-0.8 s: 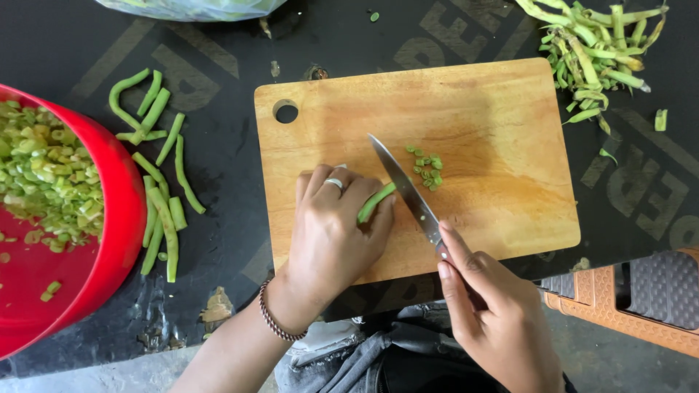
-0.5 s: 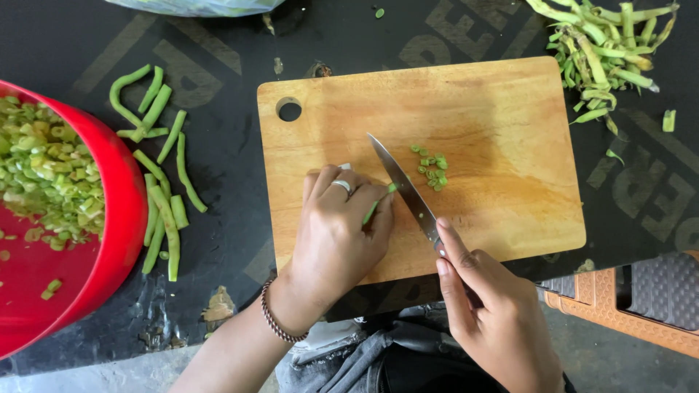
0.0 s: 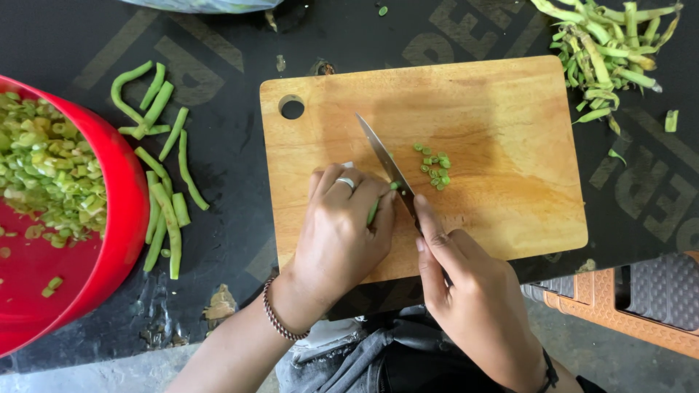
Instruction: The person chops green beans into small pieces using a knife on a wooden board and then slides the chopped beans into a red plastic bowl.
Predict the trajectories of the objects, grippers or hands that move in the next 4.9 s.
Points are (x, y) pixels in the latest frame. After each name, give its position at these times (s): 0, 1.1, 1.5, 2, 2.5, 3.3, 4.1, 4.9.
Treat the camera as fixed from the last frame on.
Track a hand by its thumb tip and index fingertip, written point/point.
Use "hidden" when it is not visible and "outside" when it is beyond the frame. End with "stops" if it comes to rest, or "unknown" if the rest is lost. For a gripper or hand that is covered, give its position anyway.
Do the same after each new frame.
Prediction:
knife with brown wooden handle: (408, 201) (493, 212) (505, 172) (513, 173) stops
partly cut green bean: (377, 203) (371, 196) (372, 196) (400, 216) (424, 227) (416, 230) (420, 228) (392, 198)
left hand: (387, 193)/(386, 191) (386, 185)/(378, 177) (388, 186)/(380, 180) (415, 215)/(411, 206) (429, 232)/(423, 221) (422, 223)/(420, 212) (419, 221)/(423, 210) (383, 185)/(388, 178)
right hand: (422, 246)/(418, 198) (500, 252)/(523, 204) (503, 205)/(525, 171) (448, 236)/(463, 207) (441, 227)/(448, 221) (435, 239)/(441, 238) (440, 222)/(442, 212) (596, 181)/(596, 182)

